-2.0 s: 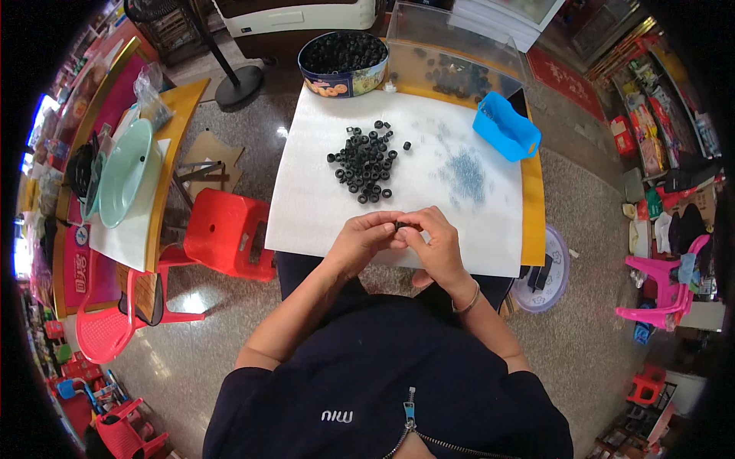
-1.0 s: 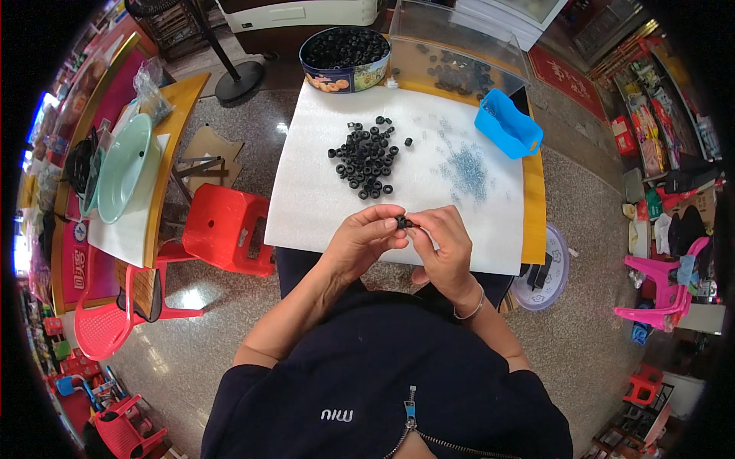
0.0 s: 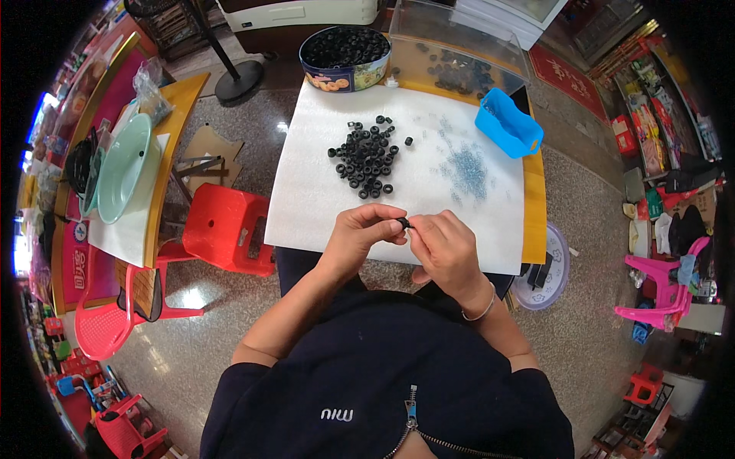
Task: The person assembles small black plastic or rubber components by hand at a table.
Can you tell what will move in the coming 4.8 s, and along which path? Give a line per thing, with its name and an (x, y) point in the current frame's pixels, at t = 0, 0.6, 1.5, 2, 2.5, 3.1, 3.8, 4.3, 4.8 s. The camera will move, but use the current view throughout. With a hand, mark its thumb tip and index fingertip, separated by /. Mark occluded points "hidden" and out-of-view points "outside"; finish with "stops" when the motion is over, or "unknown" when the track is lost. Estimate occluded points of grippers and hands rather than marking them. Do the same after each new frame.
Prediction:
small black rubber tire: (402, 223) (401, 218) (400, 222) (398, 223) (402, 227) (401, 223) (399, 218) (378, 211) (378, 210)
small black plastic wheel hub: (408, 225) (411, 220) hidden hidden hidden hidden (406, 218) (413, 203) hidden
left hand: (396, 223)/(402, 215) (393, 218)/(401, 210) (396, 224)/(401, 214) (401, 230)/(403, 217) (401, 225)/(411, 223) (412, 226)/(421, 224) (393, 216)/(404, 214) (371, 208)/(378, 202) (366, 208)/(376, 198)
right hand: (417, 232)/(416, 220) (420, 227)/(416, 217) (411, 232)/(411, 219) (411, 236)/(409, 224) (406, 237)/(408, 220) (408, 223)/(405, 208) (408, 225)/(402, 211) (415, 210)/(416, 200) (412, 202)/(408, 195)

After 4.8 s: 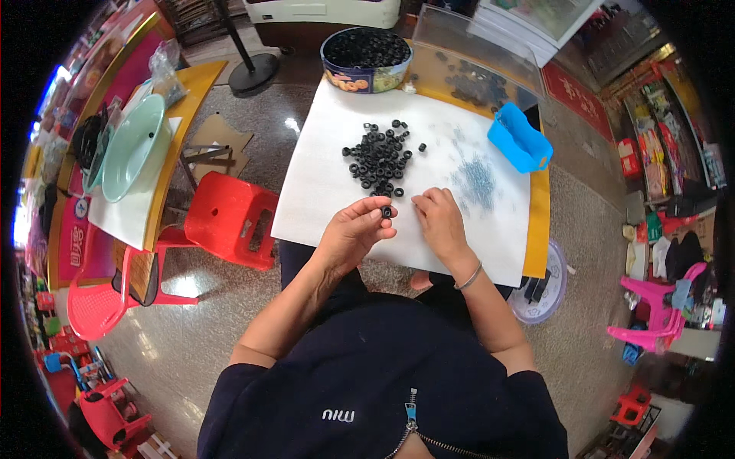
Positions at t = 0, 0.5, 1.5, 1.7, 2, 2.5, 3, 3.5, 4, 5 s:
left hand: (376, 209)/(386, 200) (366, 211)/(375, 196) (373, 218)/(383, 202) (372, 221)/(382, 204) (374, 221)/(383, 206) (383, 223)/(387, 210) (390, 225)/(397, 210) (400, 218)/(407, 214) (403, 227)/(401, 209) (413, 220)/(420, 229)
right hand: (420, 207)/(416, 200) (425, 214)/(424, 206) (404, 224)/(400, 210) (406, 224)/(401, 210) (406, 225)/(398, 212) (400, 226)/(394, 213) (406, 228)/(403, 204) (402, 215)/(391, 201) (411, 235)/(406, 223) (425, 227)/(419, 213)

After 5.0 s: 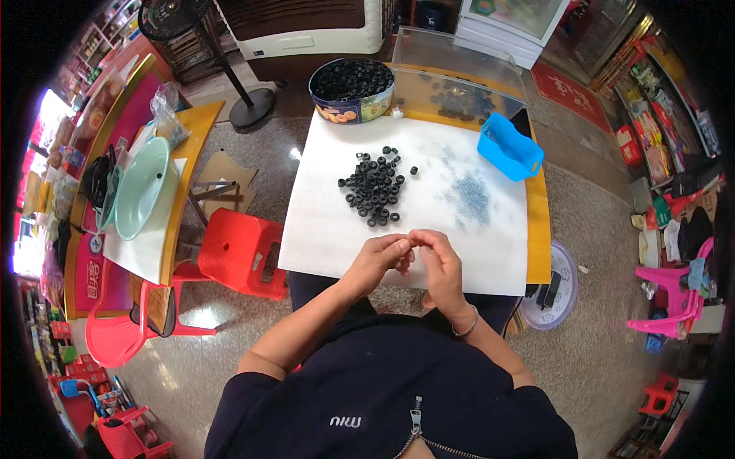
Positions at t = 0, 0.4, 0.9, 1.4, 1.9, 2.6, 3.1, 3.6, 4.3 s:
small black rubber tire: hidden hidden hidden (408, 226) (412, 228) (475, 81) hidden hidden hidden
small black plastic wheel hub: hidden hidden hidden (409, 226) (412, 228) (475, 81) hidden hidden hidden
small black rubber tire: (394, 217) (394, 217) (394, 217) (394, 217) (394, 217) (394, 217) (394, 217) (400, 217) (382, 229)
left hand: (410, 242)/(419, 249) (419, 248)/(429, 257) (399, 228)/(412, 231) (397, 221)/(411, 220) (400, 225)/(415, 226) (353, 216)/(361, 214) (364, 222)/(370, 220) (369, 225)/(373, 221) (380, 232)/(380, 226)
right hand: (423, 247)/(415, 235) (424, 240)/(409, 244) (409, 243)/(402, 227) (414, 236)/(412, 217) (421, 234)/(416, 221) (482, 86)/(476, 82) (417, 210)/(414, 205) (402, 227)/(404, 215) (426, 257)/(424, 250)

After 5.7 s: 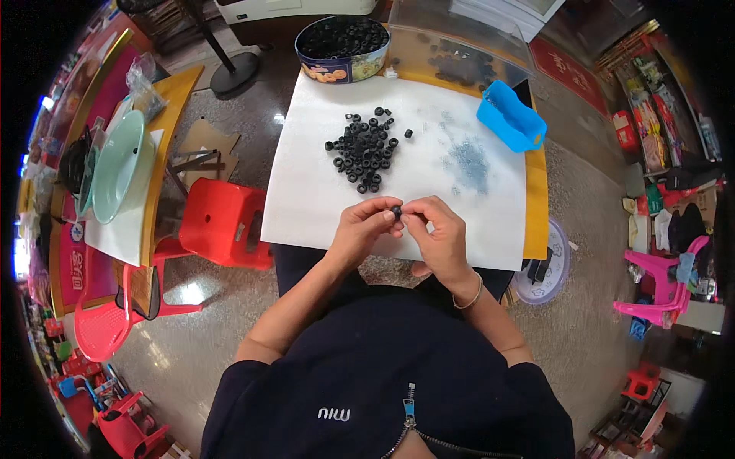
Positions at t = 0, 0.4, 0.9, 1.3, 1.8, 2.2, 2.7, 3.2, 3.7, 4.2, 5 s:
small black plastic wheel hub: (387, 111) (387, 111) (387, 111) (390, 114) (397, 180) (394, 204) (393, 206) (392, 206) hidden hidden hidden
left hand: (390, 213)/(400, 202) (393, 226)/(404, 222) (388, 210)/(400, 204) (390, 210)/(403, 204) (384, 201)/(396, 195) (385, 204)/(394, 197) (387, 205)/(395, 200) (386, 204)/(394, 198) (392, 203)/(400, 198) (399, 207)/(406, 203) (409, 215)/(418, 210)
right hand: (411, 218)/(410, 212) (402, 227)/(406, 220) (408, 117)/(408, 115) (397, 114)/(400, 116) (407, 182)/(403, 175) (405, 204)/(400, 196) (406, 207)/(401, 199) (404, 208)/(401, 199) (403, 213)/(397, 201) (406, 213)/(399, 201) (409, 206)/(398, 201)

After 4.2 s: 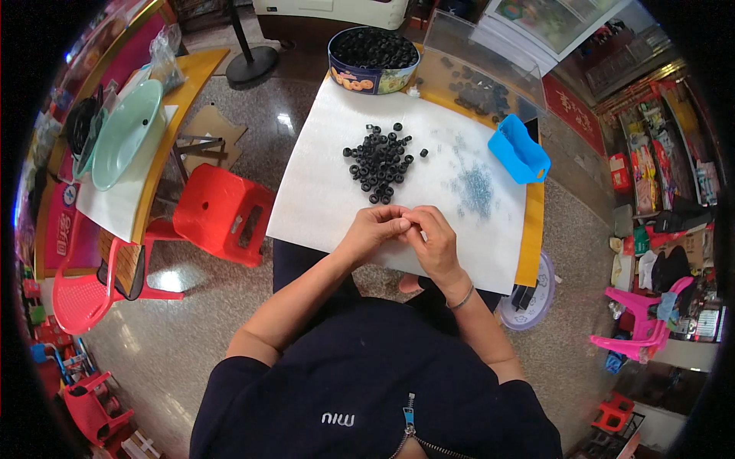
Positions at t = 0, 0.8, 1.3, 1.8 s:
right hand: (413, 226)/(408, 214) (416, 220)/(405, 214) (425, 213)/(410, 208) (417, 217)/(403, 211)

